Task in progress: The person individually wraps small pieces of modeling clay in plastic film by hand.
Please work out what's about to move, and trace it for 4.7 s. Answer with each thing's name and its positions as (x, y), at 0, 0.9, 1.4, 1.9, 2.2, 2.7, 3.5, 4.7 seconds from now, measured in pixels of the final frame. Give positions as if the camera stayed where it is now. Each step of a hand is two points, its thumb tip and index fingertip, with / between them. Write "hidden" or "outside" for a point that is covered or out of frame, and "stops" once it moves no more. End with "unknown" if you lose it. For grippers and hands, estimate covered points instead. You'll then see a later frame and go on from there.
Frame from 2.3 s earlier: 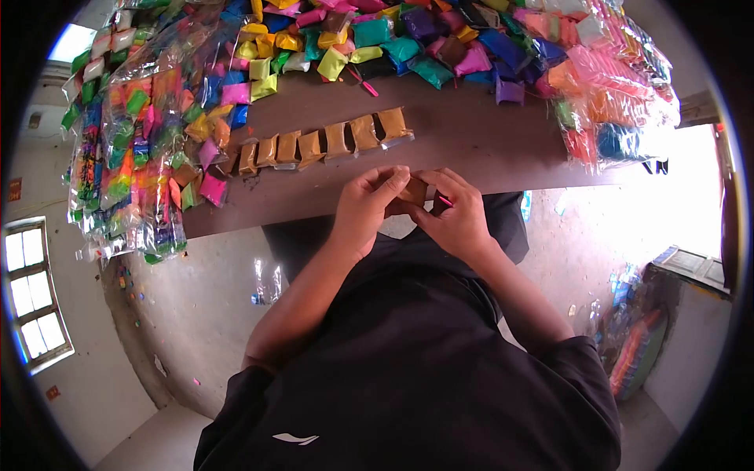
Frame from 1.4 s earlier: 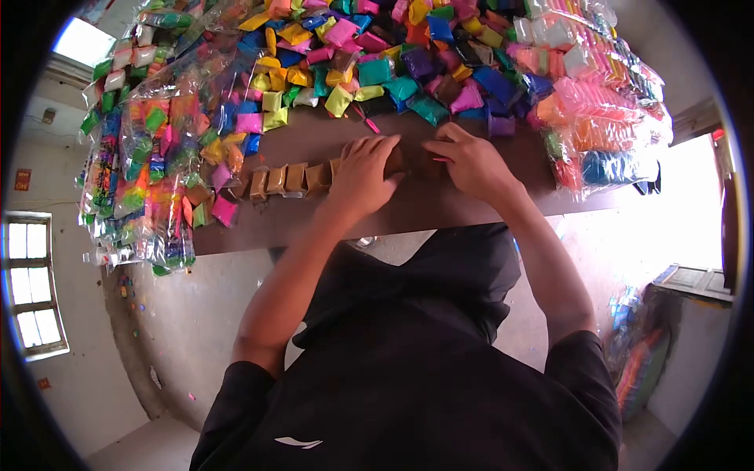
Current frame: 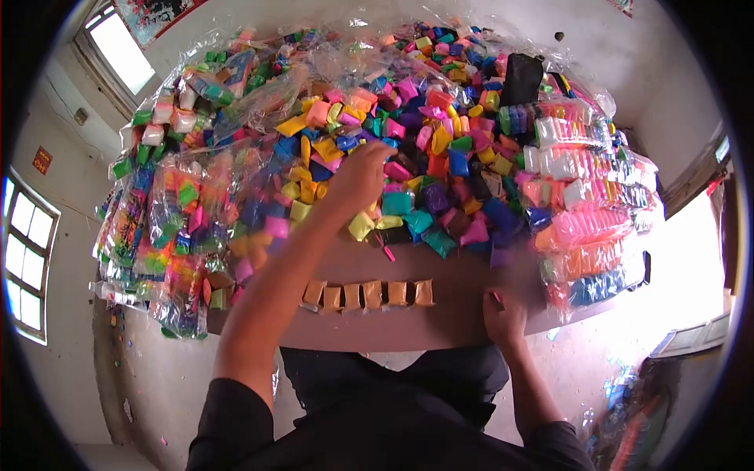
tan clay packet with pink residue: hidden (405, 99) (421, 196) (387, 188) (387, 191) (410, 230) (423, 271) (410, 325)
pink clay packet: hidden (416, 122) (440, 205) (442, 196) (432, 175) (433, 185) stops
pink plastic sculpting knife: (496, 298) (497, 290) (464, 193) (475, 184) (450, 168) (452, 227) (469, 276) (464, 345)
left hand: (385, 163)/(393, 149) (405, 107)/(396, 84) (406, 210)/(419, 176) (380, 203)/(374, 170) (376, 201)/(370, 175) (400, 240)/(405, 213) (416, 277)/(423, 259) (418, 332)/(414, 311)
right hand: (487, 296)/(489, 290) (485, 291)/(487, 285) (435, 215)/(441, 179) (447, 195)/(445, 173) (428, 174)/(452, 140) (422, 242)/(426, 216) (434, 275)/(438, 258) (427, 326)/(433, 313)

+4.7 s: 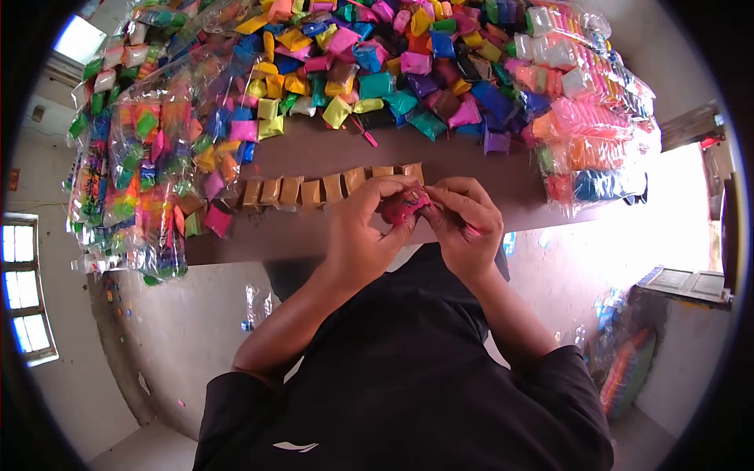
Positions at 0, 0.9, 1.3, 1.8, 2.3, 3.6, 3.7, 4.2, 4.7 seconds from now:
tan clay packet with pink residue: (404, 206) (376, 232) (375, 220) (384, 226) (370, 230) (365, 245) (365, 239) (376, 243) (372, 245)
pink plastic sculpting knife: (470, 230) (446, 254) (431, 252) (446, 253) (447, 246) (451, 255) (463, 248) (450, 271) (460, 247)
left hand: (414, 215)/(407, 188) (376, 238)/(378, 229) (381, 223)/(391, 223) (378, 213)/(385, 236) (383, 228)/(389, 235) (362, 259)/(376, 239) (360, 249)/(373, 236) (388, 262)/(393, 246) (377, 253)/(376, 237)
right hand: (424, 207)/(430, 191) (412, 243)/(418, 242) (398, 247)/(406, 239) (412, 241)/(409, 228) (407, 246)/(402, 237) (401, 257)/(402, 263) (411, 248)/(410, 254) (401, 247)/(408, 235) (417, 257)/(413, 234)

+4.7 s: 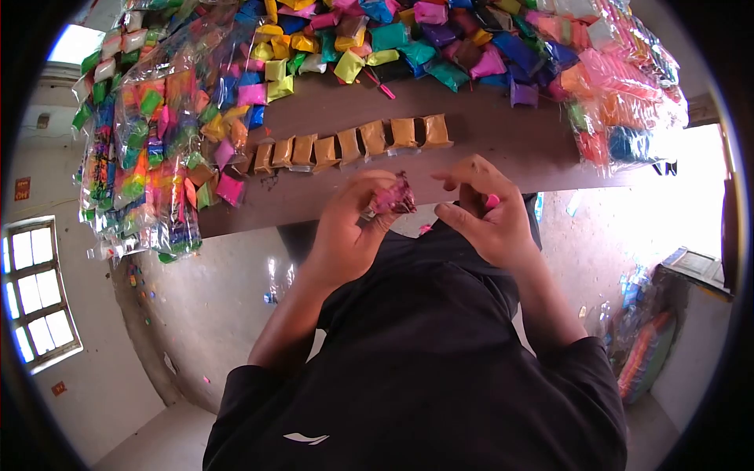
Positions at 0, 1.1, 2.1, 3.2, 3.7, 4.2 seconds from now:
tan clay packet with pink residue: (391, 199) (407, 203) (407, 210) (391, 206) (393, 208) (388, 216)
pink plastic sculpting knife: (491, 201) (479, 220) (480, 216) (463, 217) (469, 237) (466, 216)
pink-stained scrap of plastic film: (403, 194) (412, 196) (412, 168) stops
left hand: (397, 208)/(395, 190) (415, 217)/(411, 194) (397, 207)/(405, 187) (384, 226)/(396, 216) (404, 220)/(398, 196) (395, 220)/(386, 200)
right hand: (442, 212)/(437, 187) (424, 213)/(421, 194) (428, 224)/(432, 208) (412, 225)/(414, 209) (426, 216)/(423, 207) (429, 221)/(435, 225)

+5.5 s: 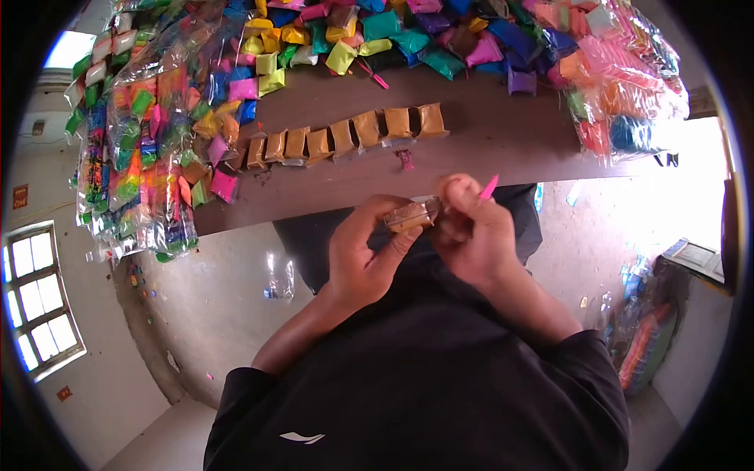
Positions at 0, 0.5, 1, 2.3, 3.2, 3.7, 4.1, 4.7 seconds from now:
tan clay packet with pink residue: (410, 215) (397, 207) (383, 195) (389, 206) (399, 208) (381, 197) (359, 191) (399, 214)
pink plastic sculpting knife: (488, 190) (479, 196) (470, 223) (465, 232) (474, 252) (470, 243) (479, 251) (478, 195)
left hand: (414, 229)/(408, 210) (393, 217)/(409, 199) (377, 198)/(391, 186) (400, 217)/(397, 198) (388, 194)/(406, 196) (364, 187)/(388, 187) (329, 174)/(368, 184) (370, 196)/(395, 186)
right hand: (459, 187)/(456, 193) (417, 210)/(413, 207) (423, 221)/(422, 205) (416, 217)/(418, 200) (420, 224)/(433, 221) (407, 232)/(421, 222) (418, 243)/(432, 246) (419, 190)/(419, 192)

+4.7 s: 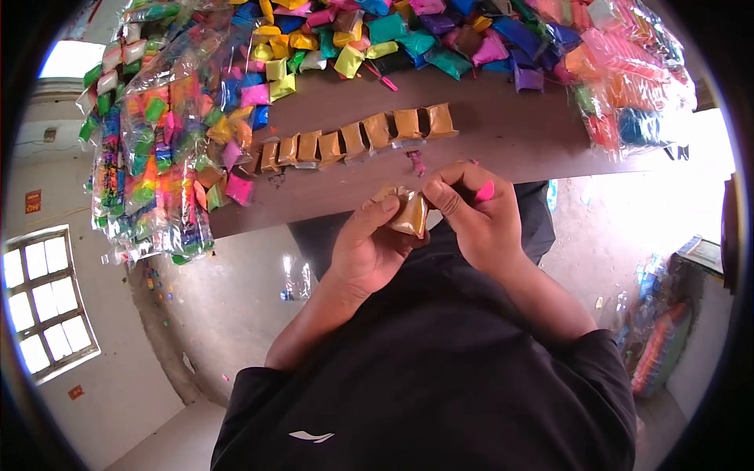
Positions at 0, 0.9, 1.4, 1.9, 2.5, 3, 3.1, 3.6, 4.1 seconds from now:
tan clay packet with pink residue: (408, 213) (396, 212) (403, 218) (400, 216) (407, 220) (406, 230) (406, 233) (405, 200) (411, 195)
pink plastic sculpting knife: (484, 192) (410, 209) (408, 209) (419, 196) (428, 186) (434, 190) (439, 184) (419, 195) (426, 206)
left hand: (379, 195)/(404, 186) (410, 206)/(406, 192) (414, 214)/(408, 190) (422, 214)/(423, 205) (406, 220)/(423, 223) (390, 225)/(416, 225) (385, 230)/(416, 229) (383, 180)/(397, 190) (384, 176)/(400, 187)
right hand: (426, 188)/(426, 191) (434, 208)/(430, 201) (427, 217)/(429, 206) (431, 209)/(435, 200) (444, 194)/(452, 192) (425, 200)/(420, 211) (422, 201)/(419, 213) (429, 209)/(438, 204) (426, 220)/(432, 214)

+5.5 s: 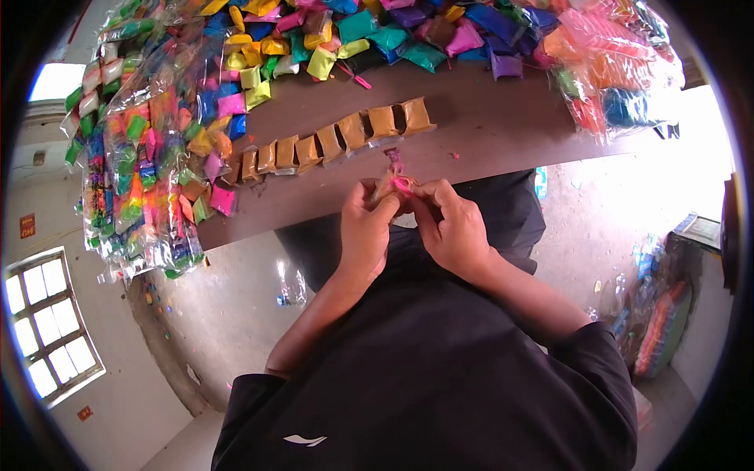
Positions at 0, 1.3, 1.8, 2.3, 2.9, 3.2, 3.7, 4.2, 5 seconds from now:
tan clay packet with pink residue: (390, 193) (394, 198) (399, 199) (393, 197) (397, 201) (394, 205) (398, 210) (395, 218) (374, 200)
pink plastic sculpting knife: (404, 186) (431, 186) (457, 168) (455, 194) (433, 185) (476, 155) (453, 173) (455, 184) (463, 185)
left hand: (396, 192)/(393, 181) (406, 202)/(409, 194) (406, 209)/(415, 202) (401, 206)/(408, 193) (406, 211)/(405, 189) (402, 217)/(407, 199) (411, 218)/(412, 213) (416, 222)/(416, 213) (382, 207)/(384, 207)
right hand: (415, 203)/(420, 193) (419, 192)/(423, 183) (434, 181)/(433, 186) (439, 194)/(443, 182) (422, 194)/(423, 187) (456, 169)/(449, 180) (429, 183)/(421, 199) (419, 193)/(420, 203) (424, 194)/(434, 202)

